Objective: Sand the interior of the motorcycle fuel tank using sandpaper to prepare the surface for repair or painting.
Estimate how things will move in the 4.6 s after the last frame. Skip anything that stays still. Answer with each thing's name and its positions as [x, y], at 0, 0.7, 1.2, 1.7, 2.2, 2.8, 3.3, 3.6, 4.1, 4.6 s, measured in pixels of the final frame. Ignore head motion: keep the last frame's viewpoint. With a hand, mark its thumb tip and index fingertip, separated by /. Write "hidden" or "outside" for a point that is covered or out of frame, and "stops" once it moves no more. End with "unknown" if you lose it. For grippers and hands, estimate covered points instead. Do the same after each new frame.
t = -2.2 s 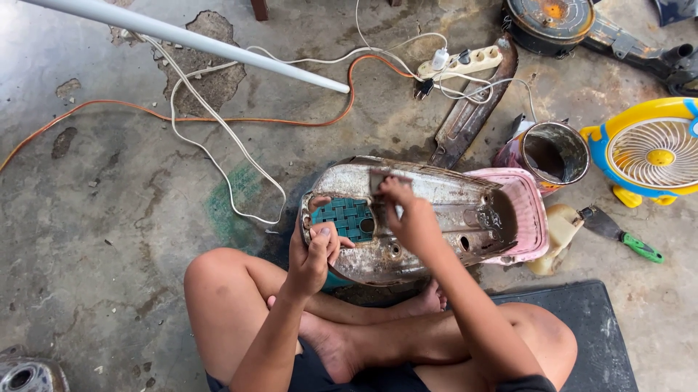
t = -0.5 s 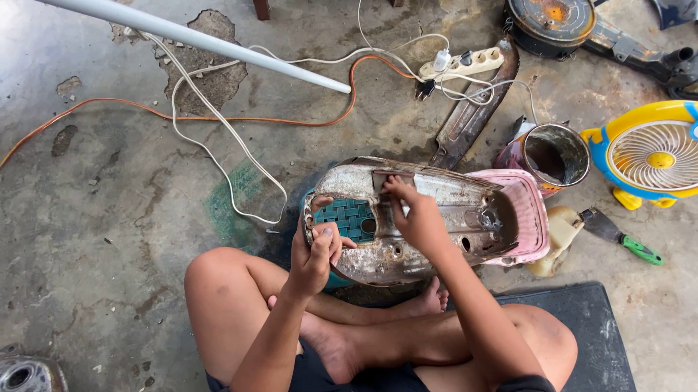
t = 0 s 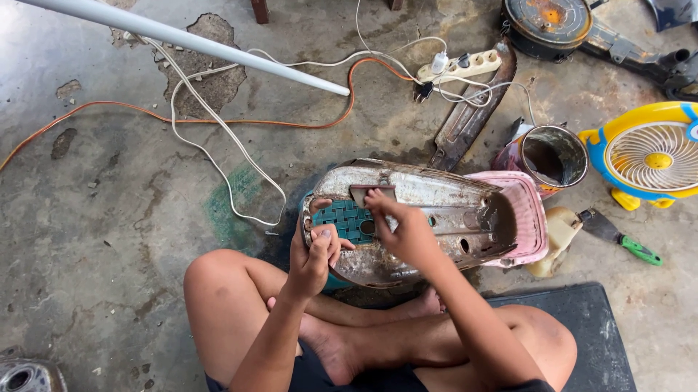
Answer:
folded brown sandpaper: [371, 195] [390, 182] [392, 182] [375, 192] [385, 190] [385, 193] [400, 184] [399, 183] [372, 194] [378, 193]
right hand: [377, 213]/[367, 201] [391, 208]/[382, 191] [401, 203]/[387, 190] [384, 214]/[366, 201] [392, 212]/[377, 197] [391, 216]/[377, 202] [408, 200]/[396, 188] [406, 203]/[393, 190] [382, 218]/[364, 201] [382, 216]/[366, 201]

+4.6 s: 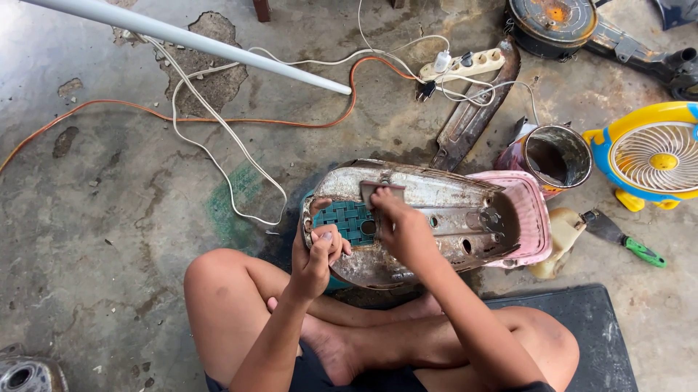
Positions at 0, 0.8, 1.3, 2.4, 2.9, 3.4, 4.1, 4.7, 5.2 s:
folded brown sandpaper: [381, 192] [379, 187] [387, 185] [409, 188] [407, 191] [443, 191] [502, 204] [401, 188] [436, 190]
left hand: [326, 234]/[330, 201] [326, 234]/[331, 201] [329, 233]/[334, 202] [328, 243]/[334, 214] [329, 243]/[333, 217] [329, 239]/[336, 213] [334, 239]/[340, 212] [339, 241]/[345, 210] [336, 237]/[344, 206]
right hand: [384, 215]/[368, 200] [382, 210]/[369, 196] [396, 205]/[382, 193] [416, 207]/[402, 197] [411, 209]/[400, 198] [443, 207]/[437, 195] [503, 215]/[510, 210] [410, 206]/[395, 191] [442, 202]/[432, 191]

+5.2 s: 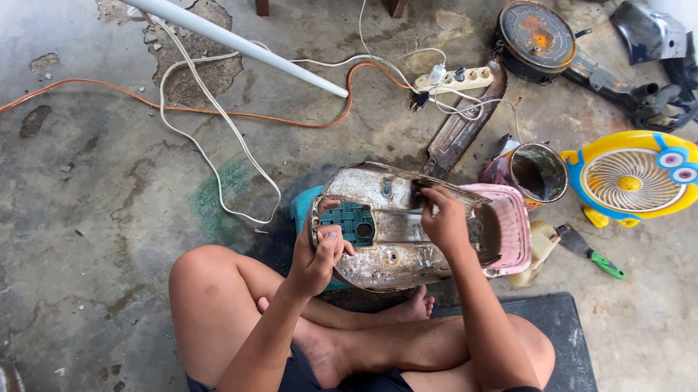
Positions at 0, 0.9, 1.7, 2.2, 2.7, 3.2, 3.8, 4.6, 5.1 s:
rusty metal fuel tank shell: [401, 226] [411, 237] [414, 241] [415, 243] [421, 245] [420, 243] [420, 245] [415, 245] [412, 245]
folded brown sandpaper: [423, 194] [367, 197] [367, 190] [400, 197] [410, 199] [365, 193] stops
left hand: [331, 233]/[340, 203] [346, 244]/[353, 215] [345, 247]/[354, 219] [351, 254]/[359, 254] [344, 249]/[351, 226] [343, 251]/[348, 227] [346, 252]/[352, 228] [341, 252]/[349, 239] [340, 256]/[347, 225]
right hand: [429, 206]/[419, 194] [382, 209]/[365, 195] [378, 203]/[362, 191] [410, 214]/[401, 194] [421, 214]/[411, 198] [375, 217]/[361, 200] [383, 214]/[371, 196] [376, 213]/[366, 197] [376, 212]/[359, 198]

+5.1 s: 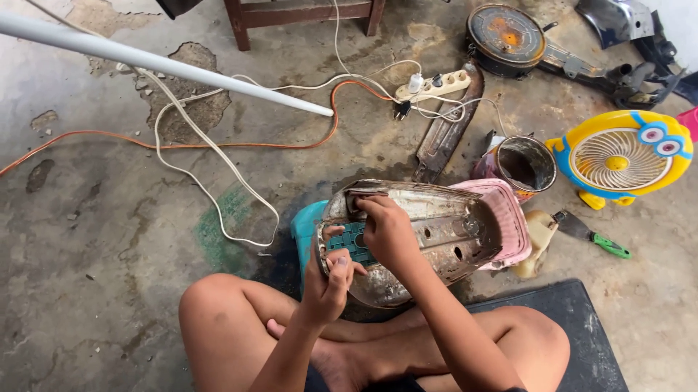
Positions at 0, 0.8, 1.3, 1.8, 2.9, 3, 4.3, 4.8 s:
folded brown sandpaper: [362, 200] [408, 203] [357, 205] [383, 201] [438, 197] [436, 200] [454, 202] [453, 213]
left hand: [340, 260]/[343, 229] [346, 261]/[349, 233] [344, 263]/[347, 234] [338, 257]/[342, 228] [331, 257]/[337, 227] [332, 257]/[338, 227] [307, 241]/[291, 210] [321, 245]/[304, 205]
right hand: [372, 215]/[354, 204] [417, 220]/[405, 202] [371, 218]/[353, 207] [391, 216]/[374, 203] [441, 212]/[433, 203] [438, 213]/[430, 204] [458, 212]/[453, 202] [454, 225]/[445, 218]

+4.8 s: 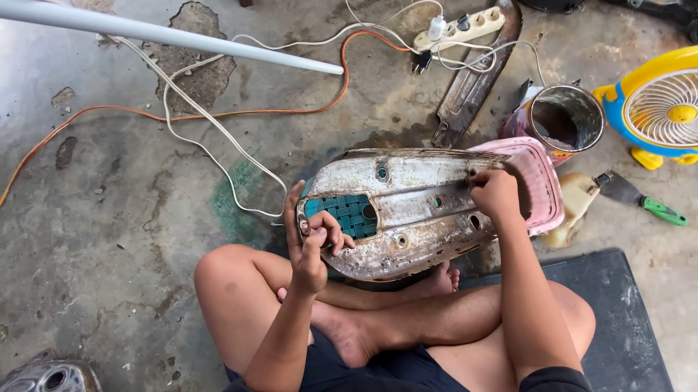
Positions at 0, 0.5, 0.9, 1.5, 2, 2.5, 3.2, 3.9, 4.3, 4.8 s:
folded brown sandpaper: [476, 180] [380, 198] [449, 186] [458, 185] [400, 196] [427, 193] [461, 187] [484, 181] [391, 205] [490, 179]
left hand: [319, 225]/[300, 182] [326, 228]/[305, 184] [331, 233]/[311, 188] [327, 234]/[309, 189] [328, 235]/[311, 191] [334, 236]/[315, 189] [330, 236]/[313, 191] [335, 240]/[319, 193] [345, 243]/[326, 195] [338, 241]/[318, 195]
right hand: [476, 193]/[467, 186] [397, 209]/[378, 201] [457, 196]/[445, 190] [469, 193]/[455, 190] [415, 202]/[397, 200] [439, 203]/[422, 194] [472, 202]/[459, 195] [489, 190]/[477, 184] [409, 213]/[385, 205] [492, 190]/[483, 181]

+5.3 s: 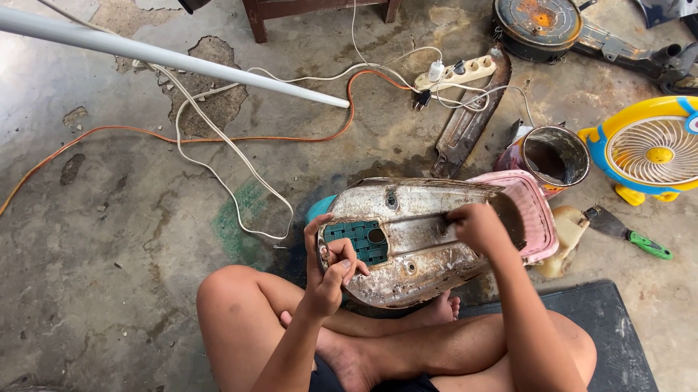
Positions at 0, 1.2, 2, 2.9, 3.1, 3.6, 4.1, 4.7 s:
rusty metal fuel tank shell: [418, 241] [418, 239] [415, 239] [416, 239] [415, 239] [418, 240] [418, 232] [415, 220]
folded brown sandpaper: [446, 222] [381, 226] [385, 223] [384, 224] [440, 217] [383, 226] [442, 217] [468, 217]
left hand: [346, 261]/[329, 215] [346, 262]/[329, 216] [343, 258]/[327, 214] [340, 257]/[324, 213] [341, 258]/[325, 214] [348, 264]/[337, 221] [349, 243]/[337, 196] [340, 224]/[334, 180]
right hand: [455, 231]/[443, 224] [396, 240]/[382, 232] [395, 243]/[383, 231] [396, 243]/[385, 232] [450, 230]/[440, 221] [390, 239]/[381, 229] [446, 229]/[442, 220] [471, 223]/[468, 216]

